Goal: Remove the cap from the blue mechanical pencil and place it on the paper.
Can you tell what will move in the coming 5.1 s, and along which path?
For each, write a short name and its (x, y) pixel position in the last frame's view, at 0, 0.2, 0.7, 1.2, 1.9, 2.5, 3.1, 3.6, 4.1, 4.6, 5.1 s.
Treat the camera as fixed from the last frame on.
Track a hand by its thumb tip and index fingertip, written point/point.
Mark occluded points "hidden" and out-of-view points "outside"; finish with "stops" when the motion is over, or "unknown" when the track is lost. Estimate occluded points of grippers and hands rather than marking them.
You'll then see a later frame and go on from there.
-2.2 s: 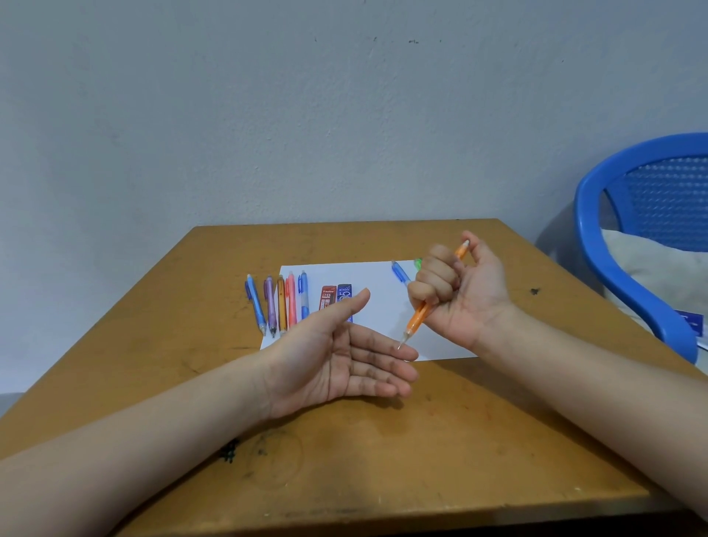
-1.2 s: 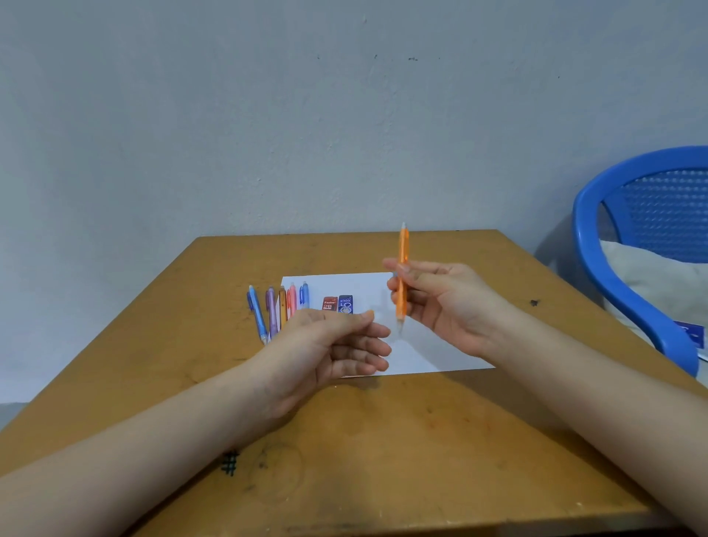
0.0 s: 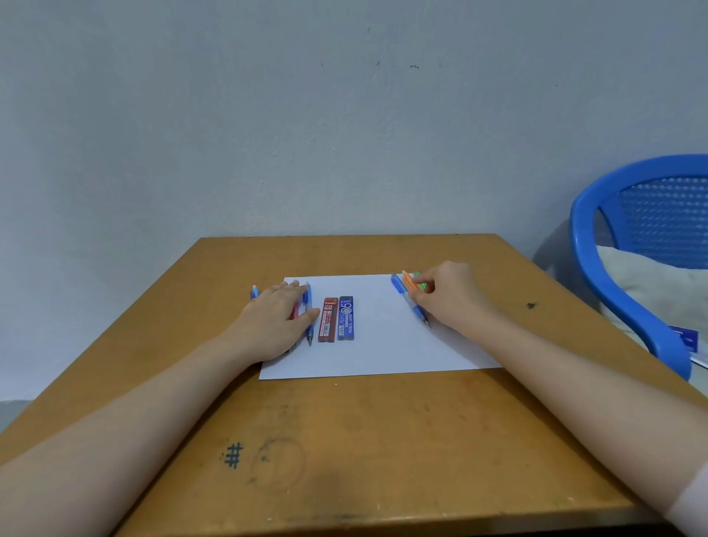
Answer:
orange mechanical pencil: (416, 292) (416, 292) (410, 286) (405, 280) stops
blue mechanical pencil: (309, 311) (309, 311) (309, 311) (309, 311) (308, 316) (320, 315) (316, 304) (309, 268) (327, 267) (336, 273) (317, 274)
clear pencil cap: hidden hidden hidden hidden hidden hidden hidden (332, 226) (356, 246) (380, 267) (377, 288)
left hand: (316, 306)/(305, 278) (317, 306)/(305, 278) (300, 294)/(297, 275) (297, 299)/(291, 282) (301, 298)/(293, 276) (301, 300)/(293, 276) (300, 300)/(291, 276) (306, 276)/(309, 256) (338, 285)/(339, 274) (328, 289)/(333, 272) (316, 284)/(321, 263)
right hand: (413, 285)/(411, 283) (415, 288)/(412, 280) (394, 279)/(392, 287) (308, 287)/(311, 278) (311, 289)/(307, 287) (312, 292)/(310, 285) (308, 282)/(306, 277) (325, 246)/(327, 228) (367, 262)/(371, 258) (387, 264)/(384, 267) (382, 313)/(373, 307)

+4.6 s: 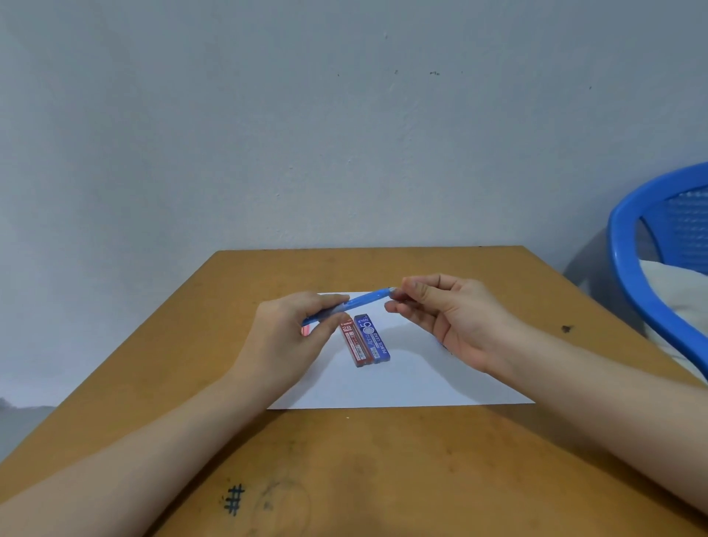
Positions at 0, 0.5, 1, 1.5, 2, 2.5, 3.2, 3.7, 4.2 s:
blue mechanical pencil: (345, 306) (327, 302) (331, 304) (332, 304) (331, 306) (340, 316) (340, 317) (330, 311) (330, 312)
clear pencil cap: (397, 290) (394, 311) (391, 329) (388, 346) stops
small pencil eraser plug: hidden (378, 278) (381, 281) (382, 281) (382, 283) (396, 299) (403, 295) (394, 336) (390, 343)
left hand: (340, 311)/(346, 292) (329, 305)/(334, 283) (331, 308)/(336, 287) (332, 308)/(338, 285) (331, 309)/(338, 291) (340, 318)/(349, 301) (338, 319)/(347, 302) (329, 314)/(335, 297) (330, 315)/(336, 296)
right hand: (405, 286)/(401, 288) (399, 336)/(389, 330) (377, 348)/(369, 342) (391, 346)/(374, 337) (393, 339)/(380, 320) (397, 300)/(392, 295) (409, 289)/(404, 297) (399, 323)/(395, 327) (390, 334)/(383, 338)

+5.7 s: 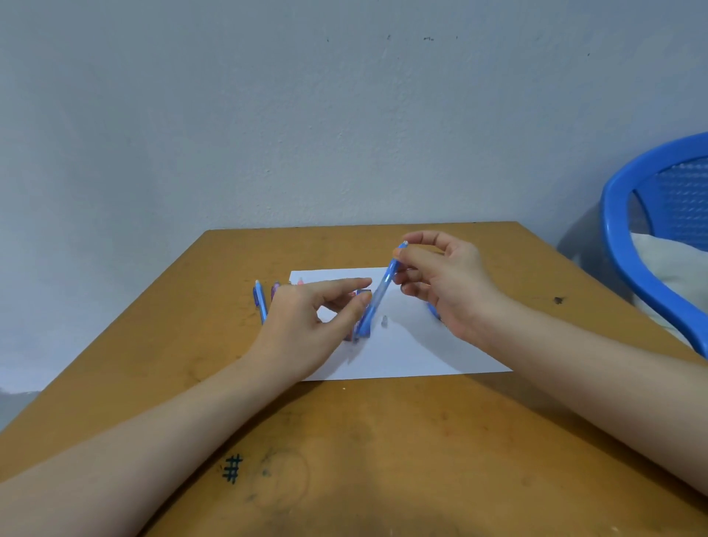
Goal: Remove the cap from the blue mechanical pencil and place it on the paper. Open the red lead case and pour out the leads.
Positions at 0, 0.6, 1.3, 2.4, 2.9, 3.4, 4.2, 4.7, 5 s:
blue mechanical pencil: (382, 290) (408, 333) (405, 343) stops
red lead case: (344, 317) (344, 317) (344, 317) (340, 308) (345, 261) (330, 244) (333, 255) (332, 260) (336, 255)
left hand: (366, 293)/(370, 277) (329, 305)/(315, 271) (330, 308)/(312, 278) (332, 306)/(316, 276) (325, 270)/(322, 243) (318, 266)/(315, 236) (313, 272)/(317, 240) (310, 274)/(315, 241) (321, 277)/(324, 248)
right hand: (393, 253)/(400, 243) (390, 297)/(392, 289) (390, 289)/(385, 287) (332, 319)/(334, 277) (358, 247)/(361, 229) (356, 245)/(348, 214) (370, 262)/(354, 239) (375, 258)/(355, 248) (364, 267)/(349, 236)

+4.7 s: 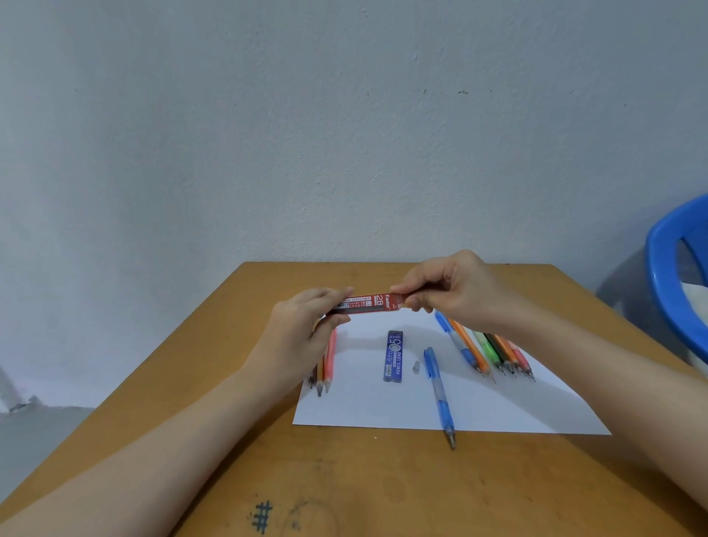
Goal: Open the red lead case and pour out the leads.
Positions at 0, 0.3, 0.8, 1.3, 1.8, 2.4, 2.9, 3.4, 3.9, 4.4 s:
red lead case: (367, 303) (372, 299) (390, 282) (397, 288) (386, 298) (384, 296) (383, 295) (389, 295) (399, 301) (395, 301)
thin pencil lead: hidden hidden hidden hidden hidden hidden hidden (354, 298) (323, 290) (337, 317)
left hand: (344, 314)/(350, 282) (355, 318)/(359, 290) (368, 315)/(374, 287) (324, 292)/(361, 300) (321, 290)/(367, 302) (347, 300)/(367, 307) (358, 315)/(349, 293) (342, 303)/(342, 292) (317, 285)/(317, 268) (330, 292)/(328, 270)
right hand: (409, 302)/(390, 292) (398, 311)/(385, 280) (389, 287)/(389, 259) (400, 291)/(378, 247) (399, 290)/(378, 286) (403, 286)/(385, 280) (391, 299)/(381, 285) (387, 303)/(381, 285) (385, 311)/(374, 274) (385, 309)/(374, 257)

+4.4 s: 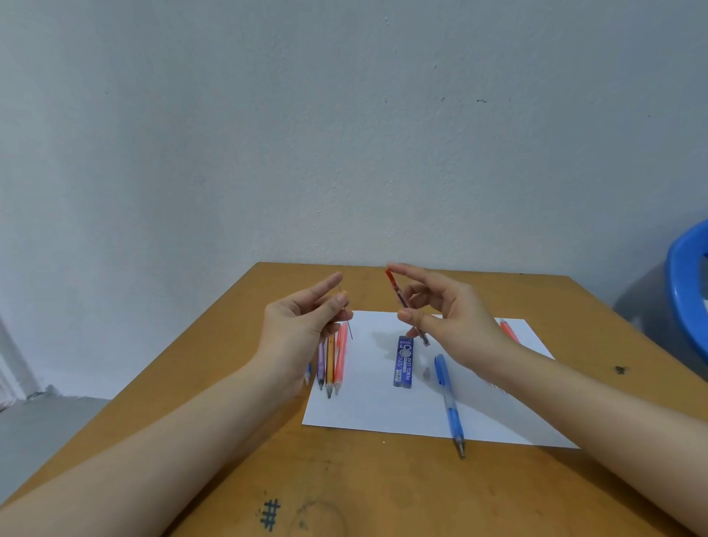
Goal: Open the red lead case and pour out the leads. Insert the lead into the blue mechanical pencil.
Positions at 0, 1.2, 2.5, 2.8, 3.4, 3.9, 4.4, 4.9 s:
blue mechanical pencil: (449, 401) (449, 401) (449, 401) (449, 401) (458, 400) (444, 363) (421, 344) (407, 358)
red lead case: (407, 307) (395, 326) (386, 365) stops
thin pencil lead: (348, 320) (348, 319) (351, 326) (351, 327) (352, 330) (351, 327) (353, 306) (355, 305)
left hand: (343, 295)/(342, 273) (347, 298)/(345, 276) (349, 300)/(346, 276) (347, 300)/(345, 277) (350, 302)/(347, 281) (341, 296)/(338, 279) (336, 279)/(329, 267) (336, 278)/(330, 266)
right hand: (397, 314)/(387, 262) (393, 315)/(397, 291) (387, 323)/(383, 319) (413, 328)/(404, 305) (440, 389)/(430, 337) (433, 358)/(411, 305) (418, 344)/(390, 303) (403, 357)/(382, 323)

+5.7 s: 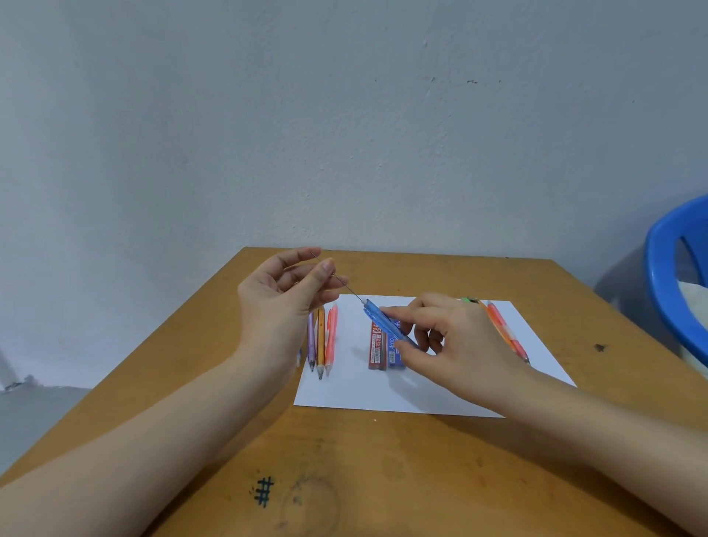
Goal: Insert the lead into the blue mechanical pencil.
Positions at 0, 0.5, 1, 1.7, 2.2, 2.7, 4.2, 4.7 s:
blue mechanical pencil: (399, 337) (398, 335) (400, 335) (399, 337) (400, 336) (401, 336) (341, 313) (353, 311)
left hand: (329, 262)/(322, 249) (328, 262)/(321, 249) (330, 263)/(323, 250) (330, 265)/(323, 252) (340, 272)/(340, 265) (361, 284)/(371, 279) (361, 287)/(364, 258) (373, 304)/(381, 280)
right hand: (392, 337)/(373, 301) (391, 338)/(372, 301) (393, 337)/(375, 299) (395, 339)/(372, 302) (394, 337)/(373, 300) (395, 337)/(374, 299) (416, 345)/(406, 346) (415, 325)/(412, 330)

